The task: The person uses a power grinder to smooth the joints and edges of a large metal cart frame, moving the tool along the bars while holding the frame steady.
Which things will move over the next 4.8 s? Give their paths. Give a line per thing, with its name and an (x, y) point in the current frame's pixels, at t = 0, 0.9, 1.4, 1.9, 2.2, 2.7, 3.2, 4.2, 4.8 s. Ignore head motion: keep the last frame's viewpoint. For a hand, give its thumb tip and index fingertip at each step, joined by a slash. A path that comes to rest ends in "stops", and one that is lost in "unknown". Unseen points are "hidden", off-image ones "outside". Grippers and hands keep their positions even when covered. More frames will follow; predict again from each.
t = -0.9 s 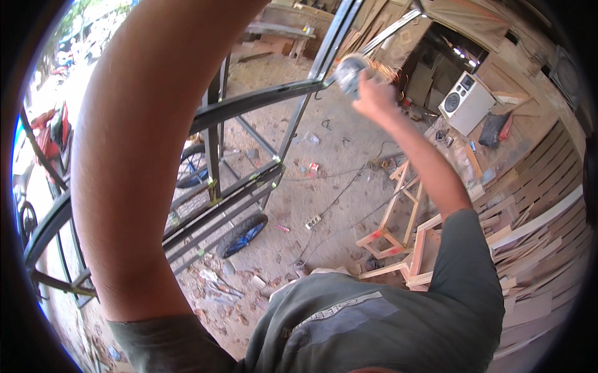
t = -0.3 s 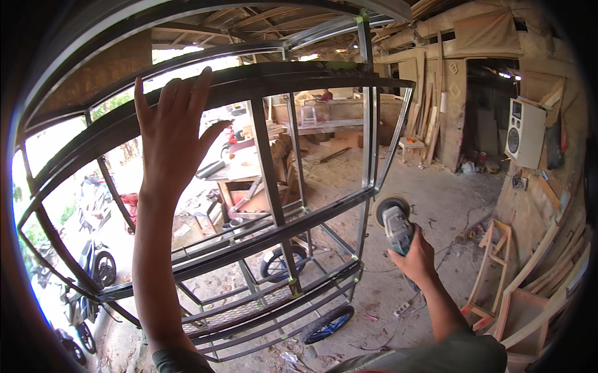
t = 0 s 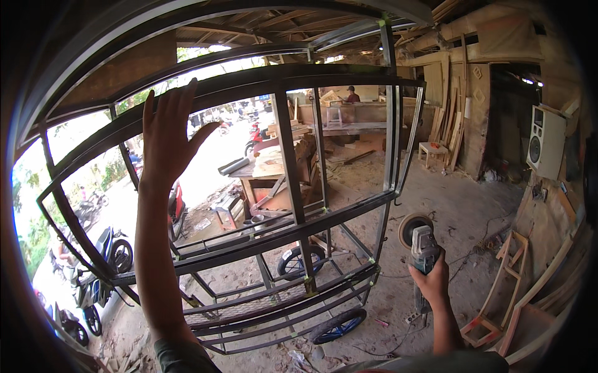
angle grinder: (423, 254) (288, 126) (350, 124) (301, 120) (387, 112) (398, 109) (401, 103) (415, 118) (398, 106)
hinged rectangular metal frame panel: (234, 90) (221, 86) (225, 85) (231, 84) (252, 81) (249, 79) (260, 70) (245, 80) (242, 83)
left hand: (213, 121)/(193, 81) (179, 123)/(172, 91) (182, 128)/(173, 90) (176, 126)/(170, 92) (179, 123)/(174, 90) (177, 112)/(167, 91) (160, 109)/(156, 98) (152, 113)/(153, 103) (155, 112)/(155, 103)
right hand: (412, 269)/(431, 247) (272, 141)/(293, 113) (330, 121)/(352, 109) (288, 129)/(312, 105) (381, 103)/(392, 96) (394, 104)/(405, 100) (384, 105)/(398, 98) (411, 122)/(418, 115) (392, 108)/(406, 100)

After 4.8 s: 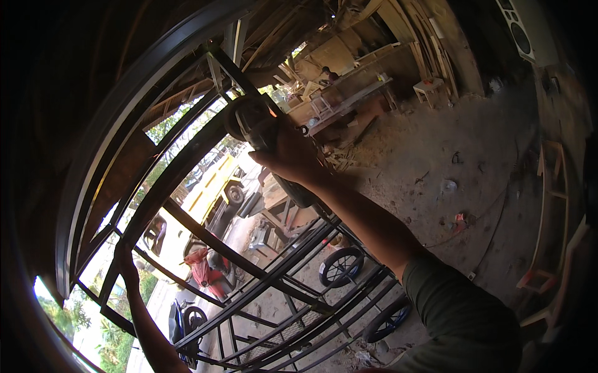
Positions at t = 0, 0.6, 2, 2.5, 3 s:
angle grinder: (266, 140) (312, 132) (322, 128) (292, 134) (351, 183)
left hand: (126, 247)/(123, 239) (123, 248)/(120, 240) (128, 243)/(121, 236) (132, 238)/(118, 234) (133, 233)/(118, 230)
right hand: (256, 152)/(276, 122) (297, 142)/(312, 115) (321, 149)/(322, 108) (298, 150)/(284, 104) (358, 204)/(358, 160)

